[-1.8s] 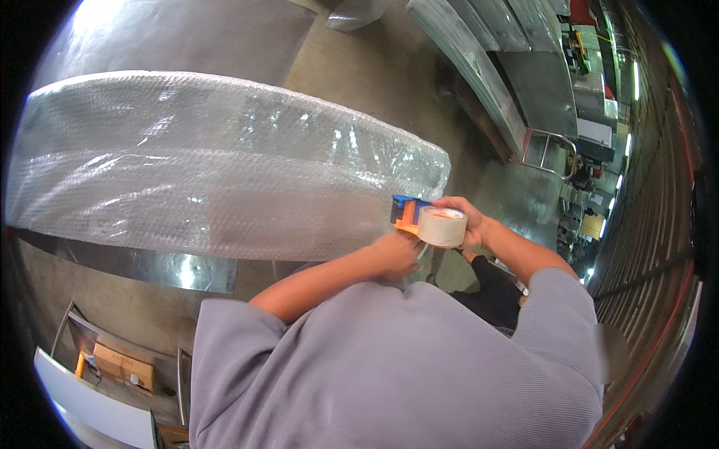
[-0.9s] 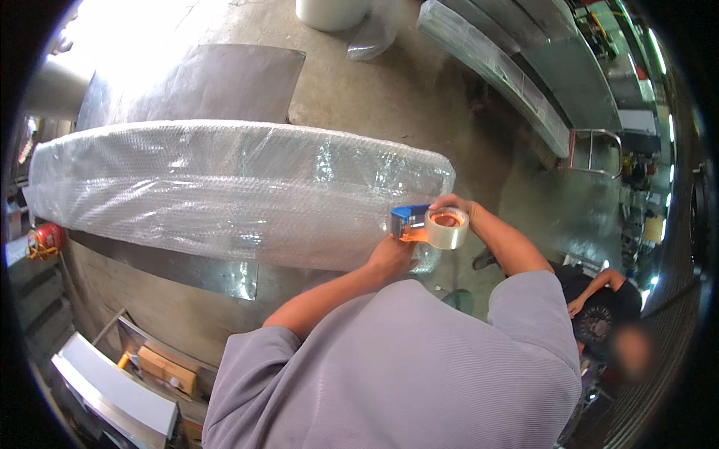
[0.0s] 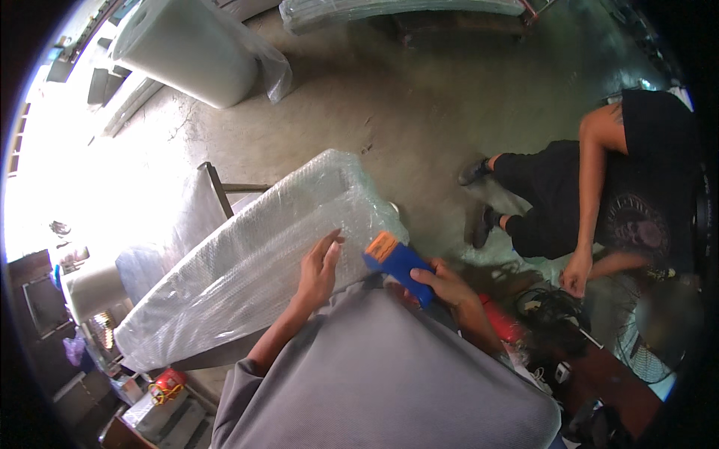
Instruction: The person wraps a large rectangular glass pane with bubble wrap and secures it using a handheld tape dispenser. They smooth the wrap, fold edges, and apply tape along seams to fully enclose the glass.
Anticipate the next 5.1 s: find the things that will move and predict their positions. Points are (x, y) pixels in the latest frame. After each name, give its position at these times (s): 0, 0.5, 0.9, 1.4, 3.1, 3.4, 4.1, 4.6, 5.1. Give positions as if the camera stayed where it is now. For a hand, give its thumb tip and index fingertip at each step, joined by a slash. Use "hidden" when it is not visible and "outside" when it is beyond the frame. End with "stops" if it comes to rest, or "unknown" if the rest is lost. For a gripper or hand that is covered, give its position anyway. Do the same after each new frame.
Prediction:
blue and orange tape dispenser: (399, 265) (392, 192) (371, 135) (357, 151) (349, 297) (348, 299) (370, 303) (410, 300) (375, 250)
left hand: (339, 247)/(338, 232) (360, 165)/(366, 176) (316, 120)/(317, 128) (299, 191)/(292, 177) (381, 240)/(375, 199) (377, 263)/(361, 214) (373, 256)/(367, 209) (375, 277)/(379, 264) (344, 188)/(346, 189)
right hand: (410, 277)/(404, 268) (412, 205)/(406, 184) (378, 135)/(385, 147) (342, 137)/(359, 146) (364, 300)/(352, 294) (354, 305)/(352, 288) (376, 303)/(376, 293) (416, 321)/(423, 298) (377, 268)/(393, 261)

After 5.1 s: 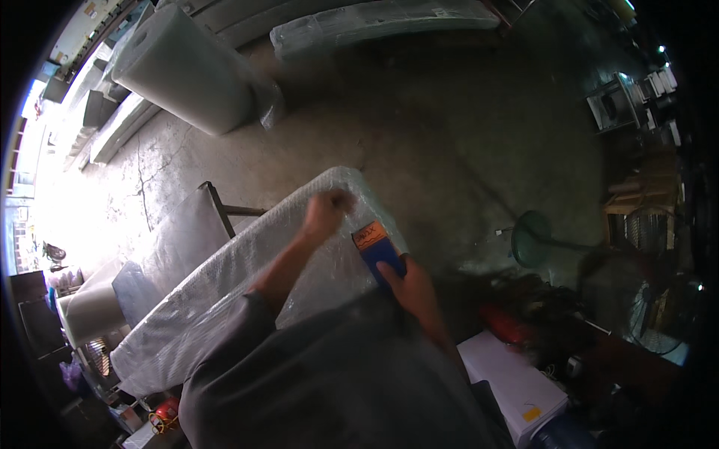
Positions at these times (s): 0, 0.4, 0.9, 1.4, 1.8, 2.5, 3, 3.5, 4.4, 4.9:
blue and orange tape dispenser: (379, 251) (357, 213) (398, 283) (391, 291) (376, 261) (344, 221) (322, 185) (301, 171) (385, 127) (355, 146)
left hand: (344, 197)/(346, 199) (322, 164)/(323, 163) (330, 167)/(326, 162) (348, 184)/(324, 157) (330, 181)/(311, 154) (368, 204)/(328, 172) (381, 214)/(347, 188) (384, 201)/(365, 183) (362, 171)/(348, 191) (321, 187)/(297, 191)
right hand: (382, 267)/(396, 263) (358, 214)/(375, 228) (401, 289)/(410, 297) (396, 301)/(396, 282) (377, 272)/(377, 254) (355, 231)/(348, 225) (327, 183)/(327, 178) (302, 166)/(296, 164) (378, 126)/(386, 126) (336, 143)/(353, 147)

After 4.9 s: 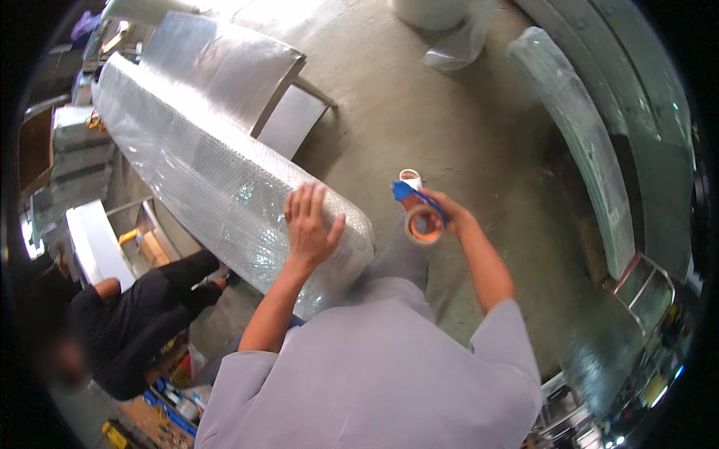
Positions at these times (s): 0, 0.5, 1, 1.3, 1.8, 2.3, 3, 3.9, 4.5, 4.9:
blue and orange tape dispenser: (419, 212) (382, 209) (405, 208) (399, 207) (428, 29) outside outside (118, 49) (92, 107) (101, 97)
left hand: (343, 216)/(327, 190) (325, 207)/(308, 180) (357, 211)/(323, 183) (357, 218)/(326, 190) (379, 192)/(352, 190) outside/(243, 5) (130, 59)/(119, 78) (115, 91)/(116, 105) (117, 83)/(116, 89) (113, 66)/(116, 63)
right hand: (416, 187)/(418, 209) (366, 192)/(386, 210) (386, 224)/(401, 227) (387, 214)/(395, 206) (422, 19)/(432, 36) outside outside (118, 51)/(121, 48) (93, 102)/(91, 109) (101, 95)/(97, 100)

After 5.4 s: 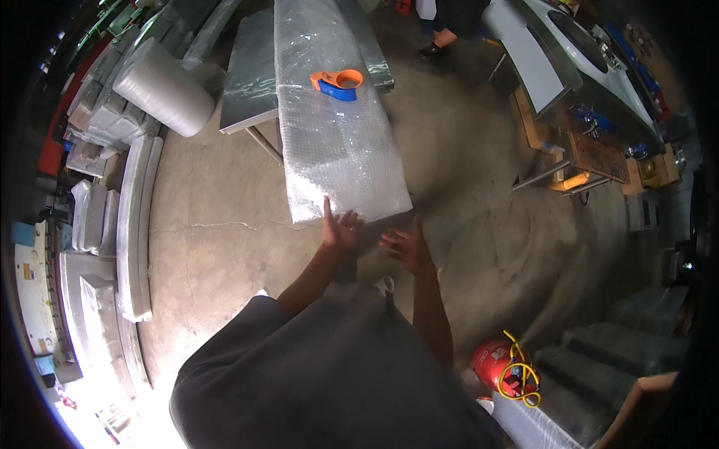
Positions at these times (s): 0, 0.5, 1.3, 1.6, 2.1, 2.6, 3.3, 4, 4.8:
bubble wrap around a long pane: (326, 67) (332, 97) (319, 82) (305, 82) (299, 66) (300, 62) (286, 75) (311, 63) (322, 61)
left hand: (325, 202)/(341, 212) (315, 204)/(332, 200) (358, 211)/(370, 184) (349, 195)/(360, 184) (342, 187)/(356, 182) (352, 193)/(366, 192) (354, 161)/(353, 161) (357, 161)/(355, 163) (380, 177)/(376, 176)
right hand: (416, 217)/(394, 228) (402, 195)/(396, 191) (402, 200)/(390, 197) (395, 214)/(399, 213) (369, 189)/(398, 170) (324, 171)/(360, 165) (326, 197)/(354, 187) (322, 176)/(331, 176) (327, 166)/(353, 163)

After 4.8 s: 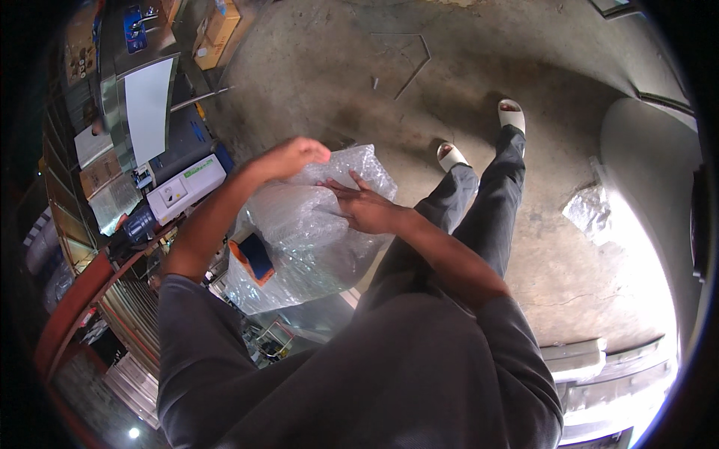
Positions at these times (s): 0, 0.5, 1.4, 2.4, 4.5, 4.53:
bubble wrap around a long pane: (286, 247) (296, 236) (292, 254) (285, 243) (238, 273) (238, 273)
left hand: (315, 154)/(322, 157) (307, 272)/(295, 214) (350, 208)/(345, 160) (354, 214)/(321, 168) (317, 221)/(304, 186) (316, 222)/(306, 189)
right hand: (344, 223)/(322, 195) (348, 223)/(327, 201) (347, 233)/(325, 206) (370, 162)/(381, 158) (344, 220)/(345, 200) (345, 221)/(347, 200)

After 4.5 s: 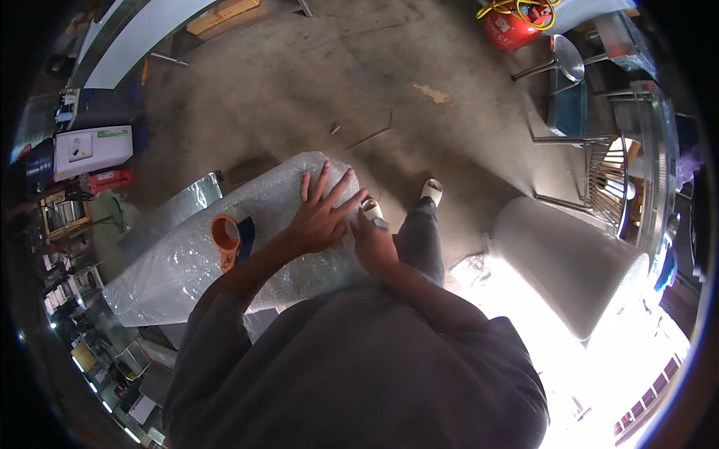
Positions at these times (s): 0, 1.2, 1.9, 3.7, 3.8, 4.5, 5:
blue and orange tape dispenser: (233, 241) (233, 241) (220, 237) (508, 107) (509, 114) (290, 152) (301, 202)
bubble wrap around a long pane: (213, 256) (190, 262) (192, 266) (214, 259) stops
left hand: (344, 220)/(362, 189) (372, 203)/(361, 187) (365, 205)/(353, 192) (308, 259)/(301, 233) (280, 262)/(273, 240) (297, 257)/(323, 261) (276, 261)/(216, 271)
right hand: (354, 228)/(357, 211) (339, 157)/(342, 136) (232, 234)/(218, 234) (524, 94)/(506, 97) (524, 104)/(505, 108) (302, 150)/(286, 127) (301, 149)/(288, 198)

